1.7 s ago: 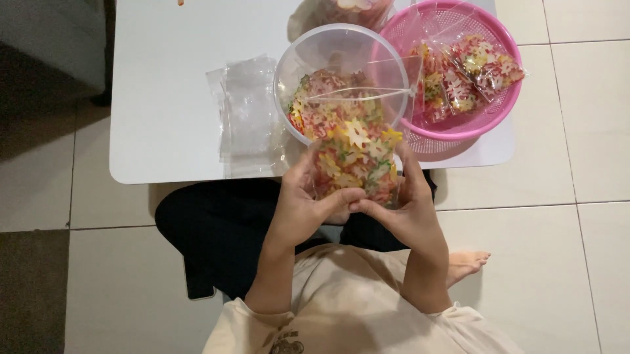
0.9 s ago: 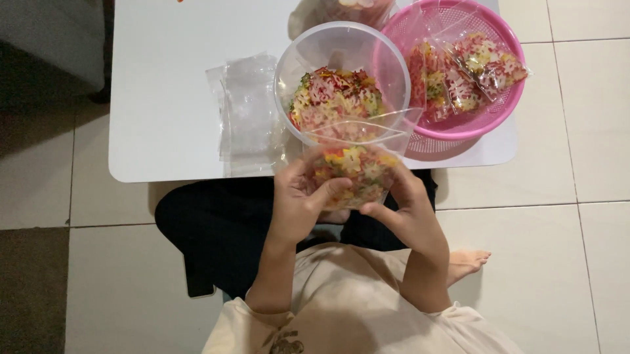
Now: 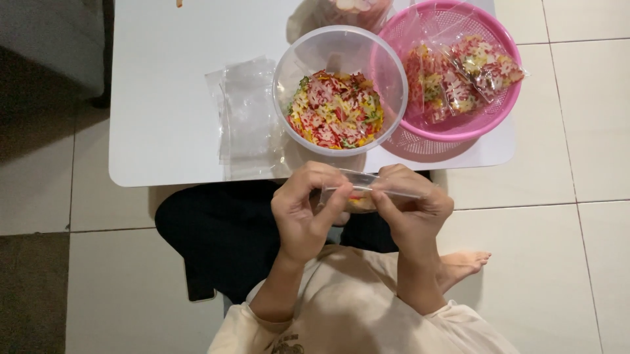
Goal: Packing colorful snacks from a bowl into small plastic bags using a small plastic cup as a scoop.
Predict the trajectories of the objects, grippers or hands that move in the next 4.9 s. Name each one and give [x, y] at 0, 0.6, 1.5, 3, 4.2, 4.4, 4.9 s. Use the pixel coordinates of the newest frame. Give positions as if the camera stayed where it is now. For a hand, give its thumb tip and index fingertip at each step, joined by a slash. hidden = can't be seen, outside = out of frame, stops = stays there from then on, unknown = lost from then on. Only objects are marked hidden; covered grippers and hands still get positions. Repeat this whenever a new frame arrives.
clear plastic bag full of colorful snacks: [358, 194] [361, 196] [357, 198] [371, 204] [464, 67] [466, 62] [466, 62]
left hand: [355, 186]/[345, 188] [361, 191]/[358, 187] [343, 189]/[353, 190] [340, 200]/[364, 200] [291, 168]/[272, 130] [279, 178]/[268, 133] [267, 160]/[262, 134]
right hand: [367, 188]/[370, 188] [364, 195]/[369, 189] [364, 197]/[364, 189] [407, 199]/[382, 206] [467, 57]/[506, 20] [507, 48]/[526, 35] [478, 136]/[464, 129]

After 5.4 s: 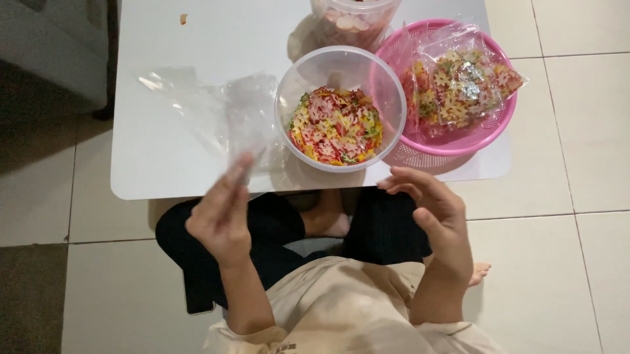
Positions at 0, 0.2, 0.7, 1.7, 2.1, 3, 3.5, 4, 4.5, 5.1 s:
small clear plastic bag: [202, 123] [378, 226] [410, 221] [384, 213] [375, 218] [372, 227] [402, 209] [404, 206] [401, 208] [397, 206]
small clear plastic scoop cup: hidden hidden hidden hidden hidden hidden hidden [322, 104] [331, 128] [340, 147]
left hand: [247, 182]/[240, 168] [310, 232]/[339, 239] [334, 310]/[370, 234] [350, 222]/[354, 213] [370, 266]/[371, 246] [371, 269]/[380, 237] [340, 133]/[348, 115] [304, 91]/[302, 103] [322, 130]/[321, 128] [330, 145]/[338, 139]
right hand: [419, 211]/[394, 168] [409, 266]/[399, 141] [369, 260]/[411, 158] [345, 246]/[372, 164] [349, 265]/[345, 182] [359, 280]/[353, 192] [378, 244]/[404, 172] [374, 236]/[408, 168] [370, 236]/[402, 168] [366, 234]/[398, 166]

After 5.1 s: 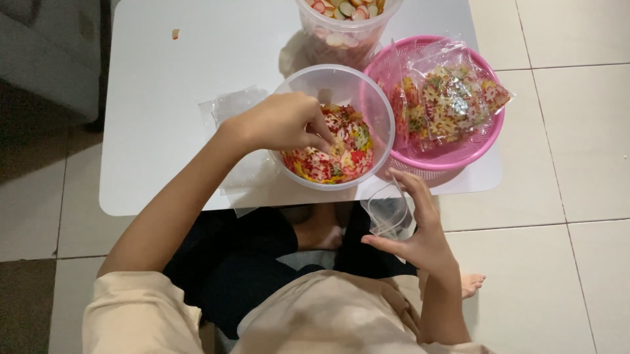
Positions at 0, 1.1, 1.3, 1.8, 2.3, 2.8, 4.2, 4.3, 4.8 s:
small clear plastic bag: [389, 210] [387, 199] [401, 196] [400, 196] [387, 197] [379, 198] [377, 196] stops
small clear plastic scoop cup: [333, 152] [331, 126] [317, 118] [320, 128] [324, 144] [322, 149] [344, 155] [345, 155] [343, 139]
left hand: [323, 150]/[331, 145] [295, 121]/[295, 123] [292, 112]/[291, 114] [300, 120]/[298, 124] [299, 144]/[305, 149] [295, 140]/[307, 136] [320, 150]/[330, 143] [321, 148]/[330, 143] [308, 137]/[319, 124]
right hand: [359, 238]/[390, 171] [353, 220]/[400, 156] [368, 216]/[419, 155] [367, 217]/[415, 155] [358, 221]/[398, 156] [351, 221]/[392, 156] [351, 222]/[390, 155] [352, 221]/[390, 155] [348, 218]/[388, 153]

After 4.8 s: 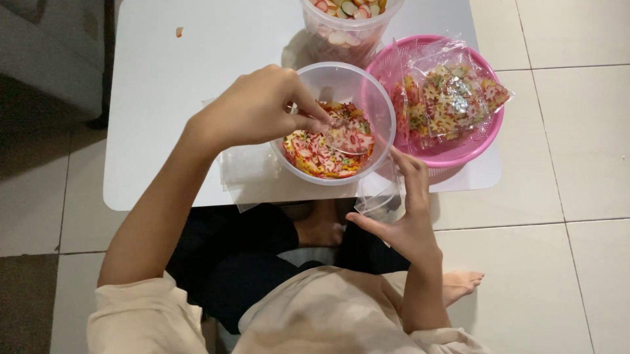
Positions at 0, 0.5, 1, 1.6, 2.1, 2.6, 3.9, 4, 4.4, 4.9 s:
small clear plastic scoop cup: [348, 137] [348, 136] [331, 128] [334, 142] [337, 135] [355, 161] [334, 150] [334, 151] [336, 136] [361, 161]
left hand: [312, 134]/[323, 122] [320, 130]/[327, 128] [316, 127]/[317, 126] [329, 138]/[335, 133] [309, 130]/[318, 122] [333, 155]/[342, 153] [321, 150]/[330, 147] [321, 150]/[330, 145] [306, 133]/[314, 123] [334, 160]/[348, 155]
right hand: [351, 216]/[392, 151] [353, 212]/[398, 146] [351, 212]/[404, 146] [350, 211]/[398, 146] [349, 213]/[391, 147] stops

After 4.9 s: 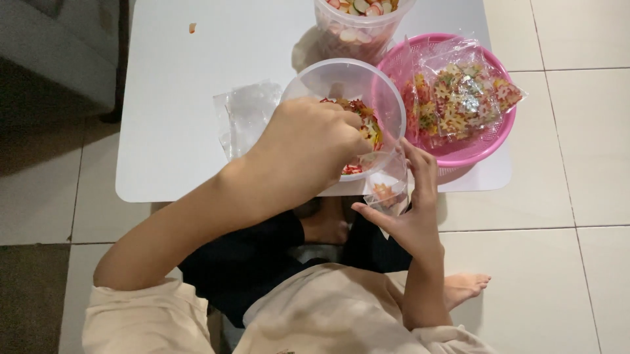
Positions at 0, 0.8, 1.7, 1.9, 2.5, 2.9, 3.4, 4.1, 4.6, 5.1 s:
small clear plastic scoop cup: [371, 155] [335, 126] [346, 132] [363, 143] [331, 115] [336, 132] [341, 151] [366, 144] [331, 118] [340, 147]
left hand: [345, 154]/[359, 149] [322, 127]/[323, 127] [319, 128]/[325, 118] [326, 139]/[338, 123] [310, 101]/[307, 107] [324, 128]/[323, 130] [327, 149]/[335, 145] [331, 143]/[349, 136] [317, 106]/[316, 111] [323, 146]/[330, 142]

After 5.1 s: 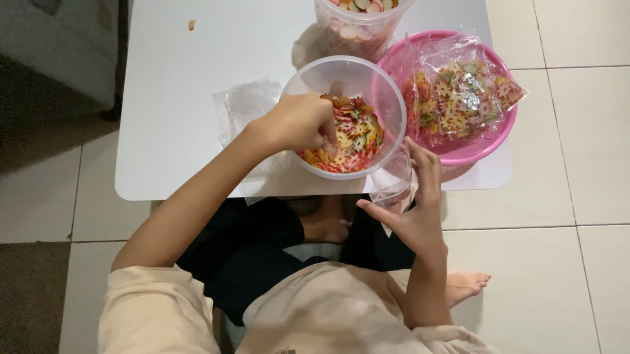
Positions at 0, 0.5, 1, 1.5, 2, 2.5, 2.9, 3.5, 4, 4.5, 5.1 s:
small clear plastic scoop cup: [339, 147] [342, 144] [367, 144] [328, 108] [332, 130] [343, 146] [341, 130] [347, 115] [337, 124] [344, 146] [345, 130]
left hand: [322, 146]/[329, 142] [317, 140]/[328, 132] [329, 141]/[348, 132] [310, 101]/[309, 103] [312, 129]/[313, 133] [326, 146]/[332, 139] [312, 128]/[319, 115] [319, 109]/[323, 110] [326, 122]/[326, 121] [331, 147]/[339, 141] [313, 129]/[322, 115]

